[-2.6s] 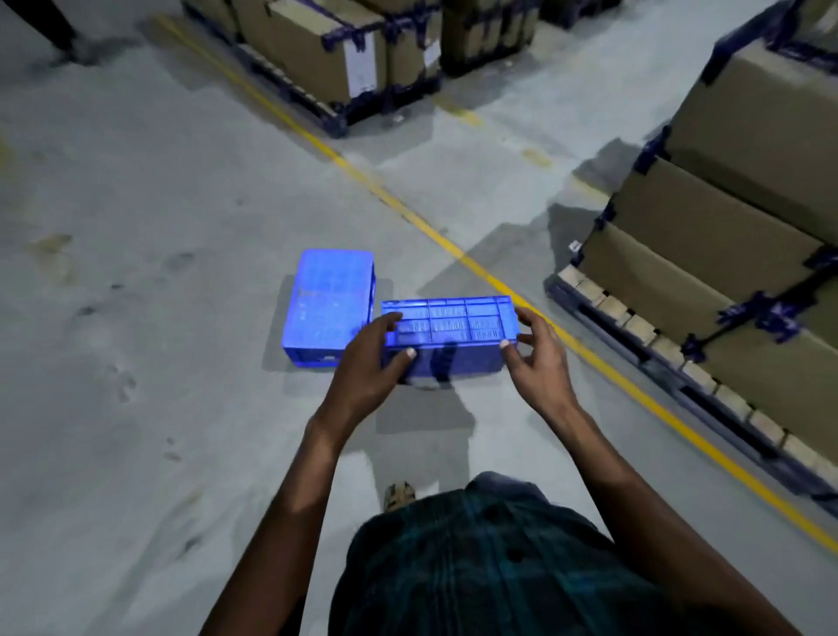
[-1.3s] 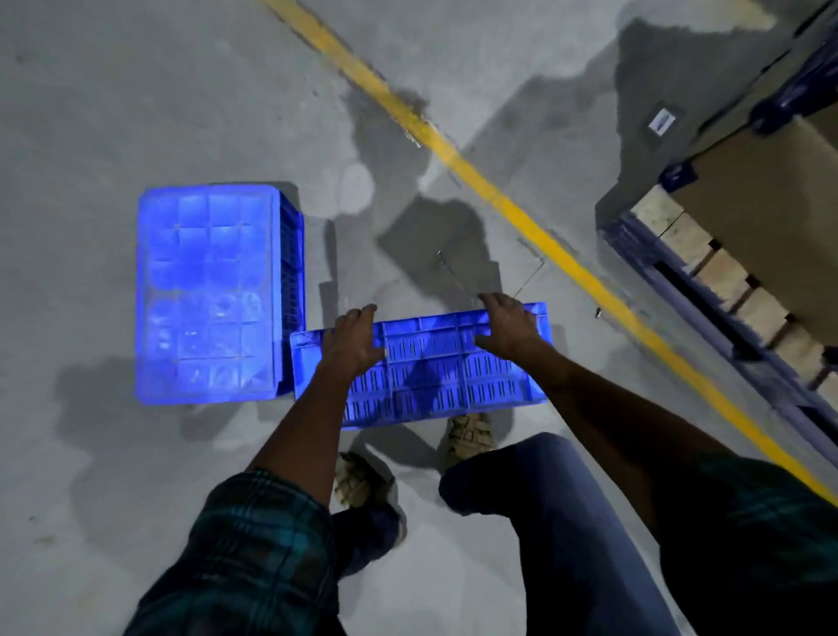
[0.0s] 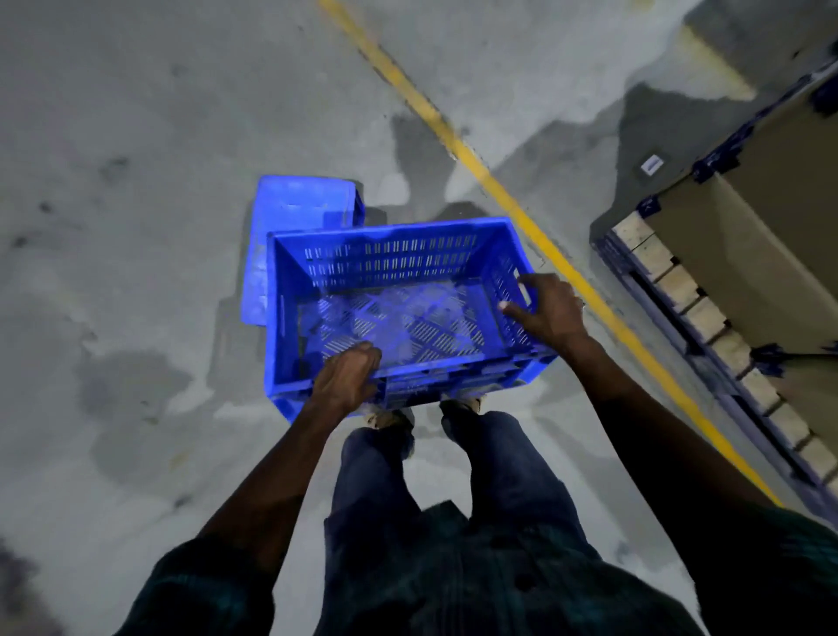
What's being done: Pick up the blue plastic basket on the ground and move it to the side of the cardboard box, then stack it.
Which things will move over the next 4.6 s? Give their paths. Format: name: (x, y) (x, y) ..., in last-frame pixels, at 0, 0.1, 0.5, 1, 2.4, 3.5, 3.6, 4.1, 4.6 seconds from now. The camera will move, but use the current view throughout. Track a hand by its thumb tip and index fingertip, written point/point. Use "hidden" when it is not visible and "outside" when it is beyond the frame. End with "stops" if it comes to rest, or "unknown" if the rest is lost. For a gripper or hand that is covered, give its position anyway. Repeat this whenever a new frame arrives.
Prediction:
blue plastic basket with perforated bottom: (406, 315) (388, 313) (326, 378) (273, 571) outside outside outside outside hidden
left hand: (372, 390)/(368, 371) (348, 410)/(344, 389) (306, 509)/(292, 492) outside outside outside outside outside unknown
right hand: (500, 306)/(522, 285) (506, 301)/(540, 281) (462, 311)/(478, 299) (337, 385)/(364, 389) outside outside outside outside unknown

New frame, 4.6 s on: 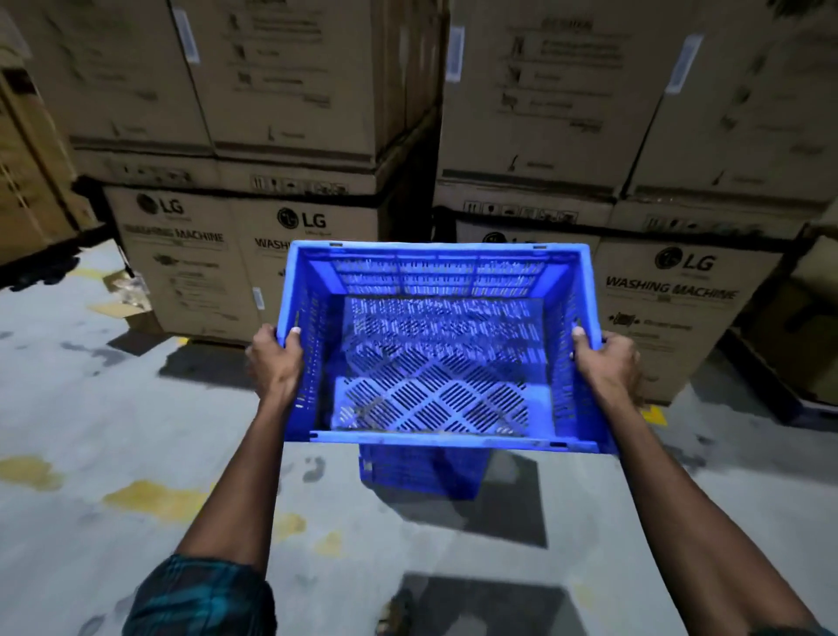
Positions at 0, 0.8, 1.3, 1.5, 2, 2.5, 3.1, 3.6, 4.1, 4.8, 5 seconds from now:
blue plastic basket with perforated bottom: (441, 348) (437, 281) (436, 285) (444, 290) (462, 294) (458, 295) (453, 294) (453, 294) (453, 293) (451, 279) (450, 278)
left hand: (294, 327)/(289, 339) (342, 206)/(335, 213) (362, 200)/(354, 204) (362, 202)/(353, 205) (359, 207)/(353, 209) (368, 209)/(361, 210) (369, 205)/(365, 209) (370, 208)/(360, 209) (386, 208)/(372, 201) (431, 245)/(437, 231) (448, 244)/(452, 233)
right hand: (577, 325)/(585, 342) (528, 229)/(537, 240) (523, 223)/(532, 228) (525, 227)/(534, 233) (529, 230)/(535, 235) (531, 230)/(545, 234) (532, 227)/(544, 232) (528, 227)/(543, 232) (502, 235)/(527, 232) (462, 239)/(479, 233) (463, 258)/(481, 240)

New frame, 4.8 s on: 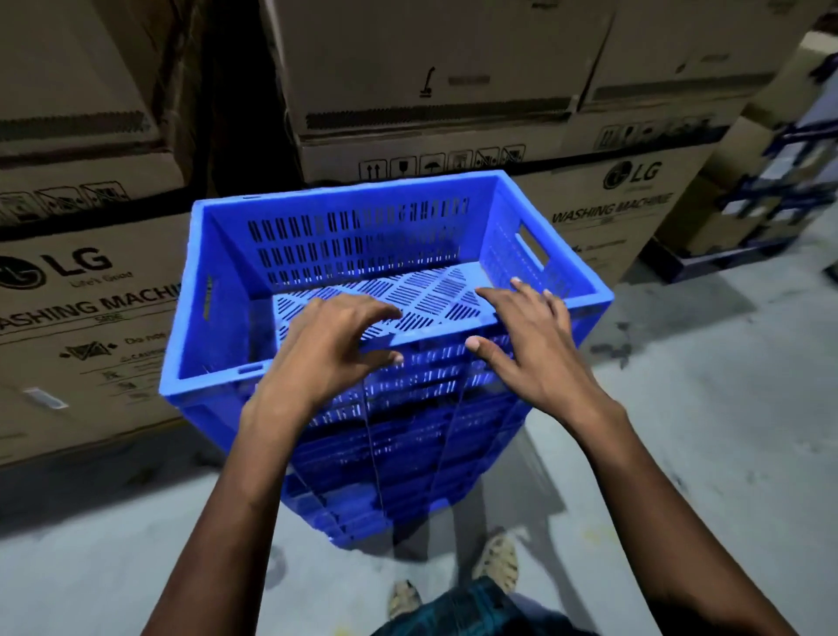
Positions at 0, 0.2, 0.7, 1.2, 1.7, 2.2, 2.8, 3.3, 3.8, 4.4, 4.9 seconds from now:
left hand: (402, 361)/(397, 318) (453, 370)/(444, 333) (731, 526)/(730, 492) outside outside outside outside outside outside outside outside
right hand: (468, 340)/(479, 295) (492, 389)/(507, 329) outside outside unknown

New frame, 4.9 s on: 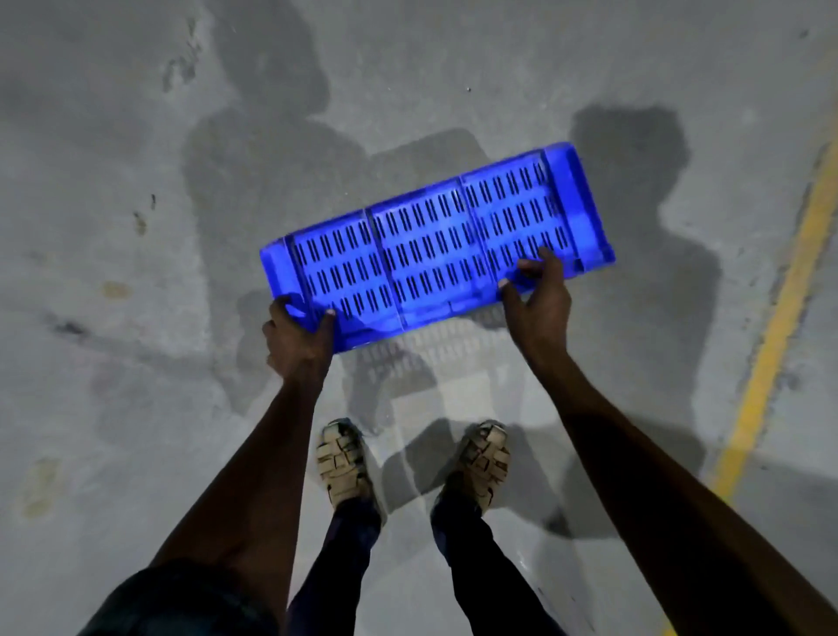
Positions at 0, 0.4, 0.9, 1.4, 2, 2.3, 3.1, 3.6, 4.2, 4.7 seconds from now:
blue plastic basket with solid bottom: (436, 247) (438, 246) (437, 251) (423, 336) (434, 367) (434, 357) (385, 372) (75, 557) outside hidden
left hand: (328, 307)/(288, 301) (331, 330)/(297, 338) (345, 351)/(311, 348) (283, 326)/(276, 364) (319, 338)/(296, 336) (322, 339)/(299, 328) (214, 388)/(205, 398) outside unknown
right hand: (505, 284)/(537, 251) (551, 309)/(596, 269) (564, 272)/(603, 247) (566, 287)/(589, 264) (541, 308)/(571, 282) (541, 344)/(570, 321) (527, 366)/(576, 345) (184, 600)/(331, 438) unknown

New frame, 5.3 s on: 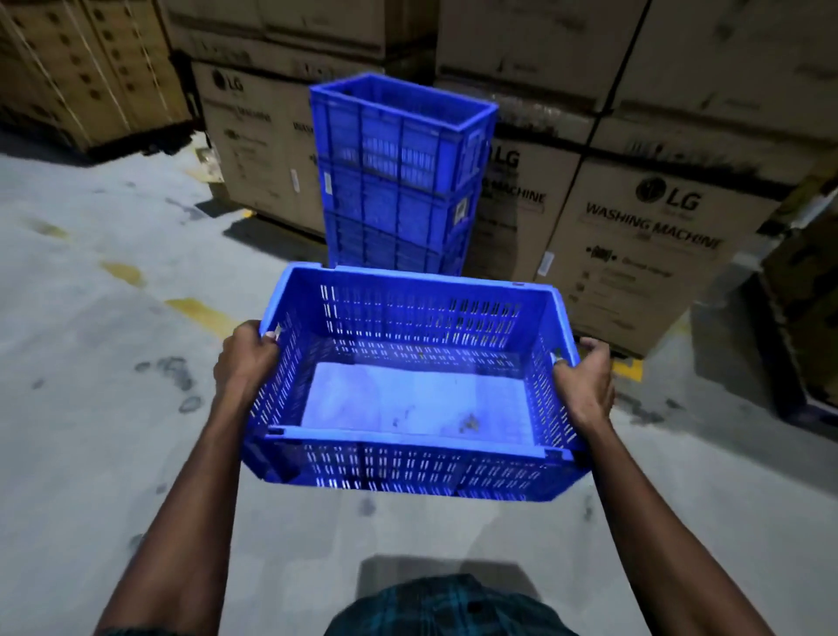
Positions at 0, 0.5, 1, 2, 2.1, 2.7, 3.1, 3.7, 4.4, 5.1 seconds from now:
blue plastic basket with solid bottom: (419, 383) (404, 257) (344, 119) (379, 43) (384, 45) (395, 62) (401, 62) (398, 64) (381, 42) (381, 44)
left hand: (270, 336)/(271, 335) (257, 201)/(249, 207) (219, 51)/(217, 55) outside outside (340, 12)/(339, 7) (339, 11)/(340, 8) (333, 10)/(332, 13) (365, 36)/(370, 17) (366, 32)/(369, 15)
right hand: (565, 362)/(583, 344) (533, 198)/(545, 186) (474, 71)/(488, 60) outside (477, 1)/(489, 5) (478, 17)/(484, 22) (481, 26)/(488, 33) (469, 33)/(483, 40) (413, 38)/(424, 25) (431, 49)/(424, 23)

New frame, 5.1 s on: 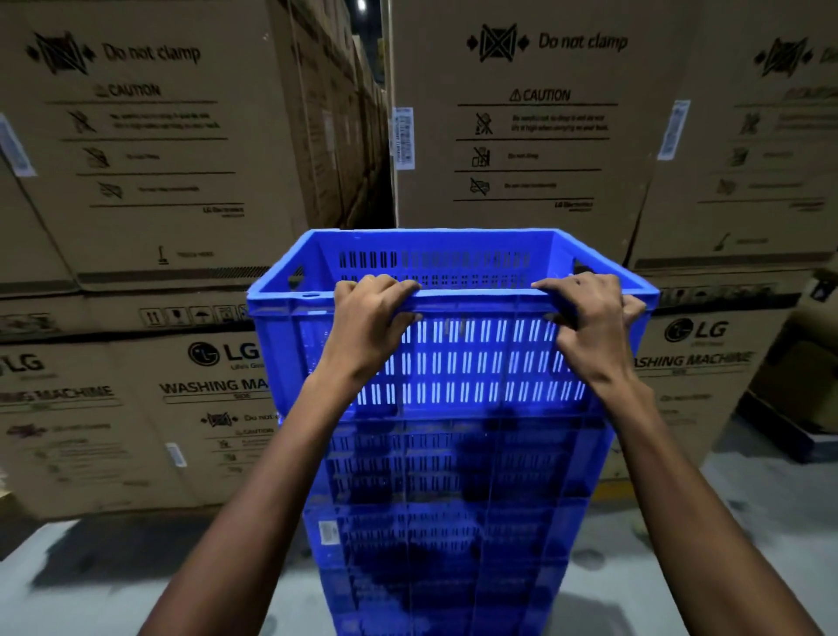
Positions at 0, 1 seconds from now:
right hand: (562, 319)/(541, 284) (554, 352)/(549, 283)

